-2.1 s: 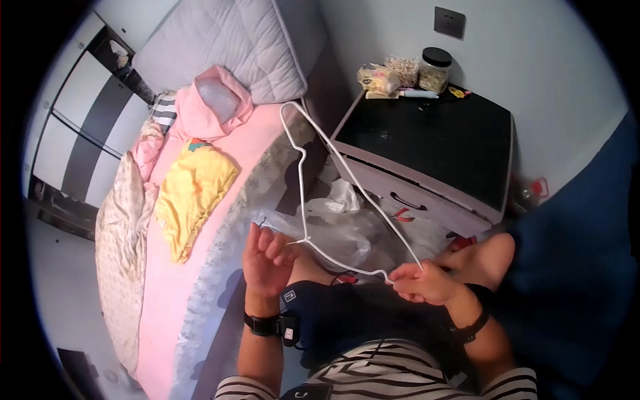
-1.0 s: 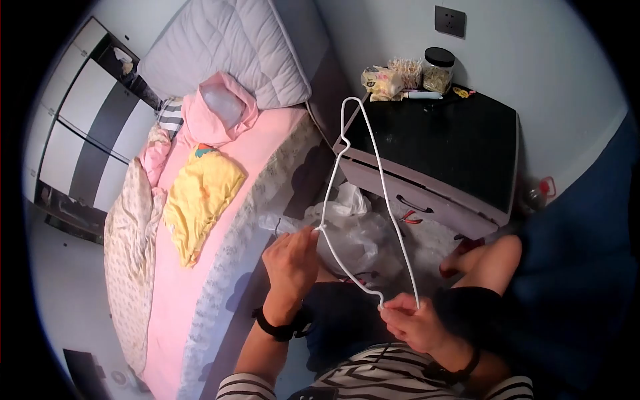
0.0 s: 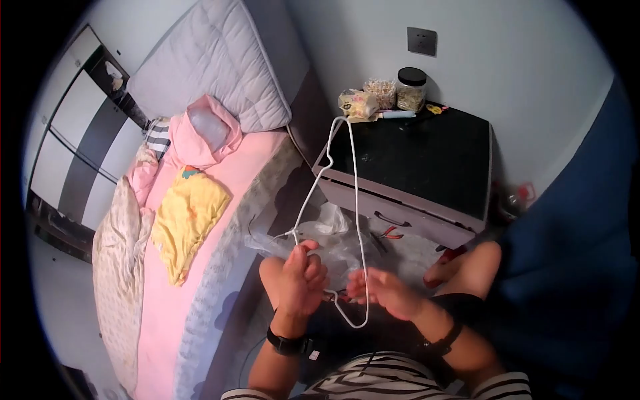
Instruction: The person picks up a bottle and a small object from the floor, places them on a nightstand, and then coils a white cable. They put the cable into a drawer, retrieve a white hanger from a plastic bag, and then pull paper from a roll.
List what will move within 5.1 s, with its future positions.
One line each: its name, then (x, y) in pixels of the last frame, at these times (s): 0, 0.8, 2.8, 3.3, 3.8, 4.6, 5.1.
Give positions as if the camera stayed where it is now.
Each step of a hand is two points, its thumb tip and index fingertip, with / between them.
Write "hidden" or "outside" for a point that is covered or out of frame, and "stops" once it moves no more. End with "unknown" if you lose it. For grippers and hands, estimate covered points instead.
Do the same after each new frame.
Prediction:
white wire hanger: (333, 225) (358, 225) hidden (75, 344) hidden hidden hidden
left hand: (299, 245)/(316, 246) (315, 256)/(332, 255) unknown
right hand: (366, 278)/(350, 276) (399, 221)/(379, 234) unknown

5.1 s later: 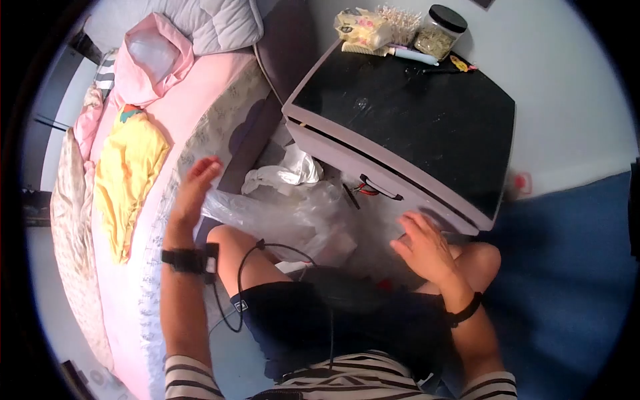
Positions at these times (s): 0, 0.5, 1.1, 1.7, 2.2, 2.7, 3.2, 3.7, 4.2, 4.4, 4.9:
clear plastic bag: (295, 220) (280, 217) (237, 227) (265, 273) (253, 235) (245, 244) stops
black pen: (351, 196) (351, 196) (351, 196) (349, 194) (317, 191) (261, 240) (238, 312) (250, 338) (256, 343) (260, 338) (236, 277)
left hand: (216, 167)/(219, 161) (239, 226)/(228, 205) (124, 260)/(121, 253) (146, 326)/(141, 323) (182, 268)/(182, 270) (216, 265)/(203, 249) (242, 318)/(226, 313) (255, 347)/(249, 337) (255, 349)/(253, 339) (259, 344)/(255, 335) (272, 355)/(266, 347)
right hand: (398, 244)/(403, 220) (315, 232)/(329, 213) (291, 221)/(286, 225) (352, 203)/(360, 197) (324, 198)/(320, 200) (282, 248)/(279, 242) (269, 316)/(265, 305) (294, 345)/(284, 329) (290, 339)/(285, 328) (290, 330)/(287, 323) (244, 281)/(235, 268)

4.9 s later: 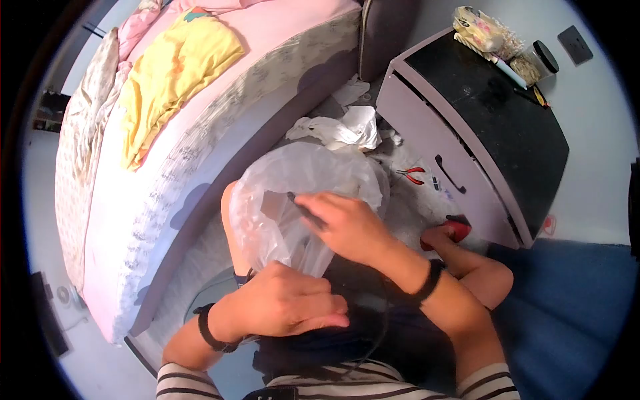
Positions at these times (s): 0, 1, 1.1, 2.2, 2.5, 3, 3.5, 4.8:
clear plastic bag: (305, 185) (318, 164) (316, 163) (307, 140) (304, 145) (293, 146) hidden (368, 189)
white paper roll: (360, 125) (360, 125) (360, 125) (360, 125) (360, 125) (360, 125) hidden (293, 209)
long crumpled white paper strip: (318, 129) (318, 129) (318, 129) (318, 129) (318, 129) (323, 131) hidden (382, 223)
left hand: (343, 323)/(338, 311) (256, 198)/(249, 198) (248, 200)/(242, 201) (255, 186)/(252, 186) (249, 191)/(247, 194) (250, 190)/(245, 193) unknown
right hand: (311, 220)/(306, 201) (411, 194)/(412, 195) (413, 196)/(415, 196) (361, 159)/(358, 150) (320, 194)/(319, 194) (352, 132)/(350, 121) unknown

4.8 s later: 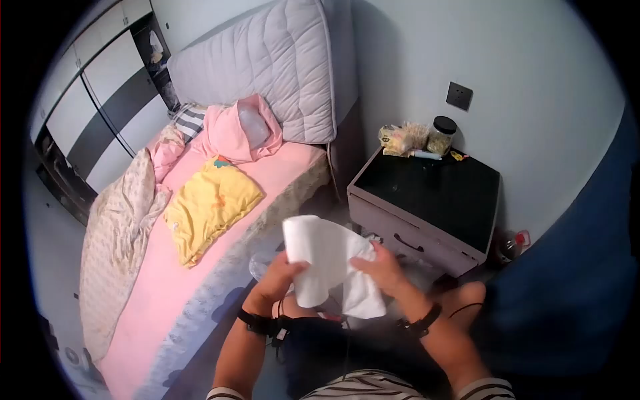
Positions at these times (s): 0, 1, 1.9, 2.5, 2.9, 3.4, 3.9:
white paper roll: (304, 260) (346, 265) (305, 166) (270, 158) (275, 156) stops
long crumpled white paper strip: (360, 280) (347, 309) (403, 256) (501, 184) (440, 204) (438, 215) (434, 215)
left hand: (306, 265)/(313, 252) (333, 288)/(344, 254) (301, 178)/(301, 152) (303, 198)/(299, 171) (317, 250)/(312, 221) (312, 271)/(305, 243) (316, 270)/(308, 242)
right hand: (352, 262)/(356, 248) (337, 338)/(320, 319) (414, 261)/(407, 264) (534, 175)/(541, 169) (421, 220)/(436, 199) (456, 205)/(457, 204) (430, 211)/(434, 213)

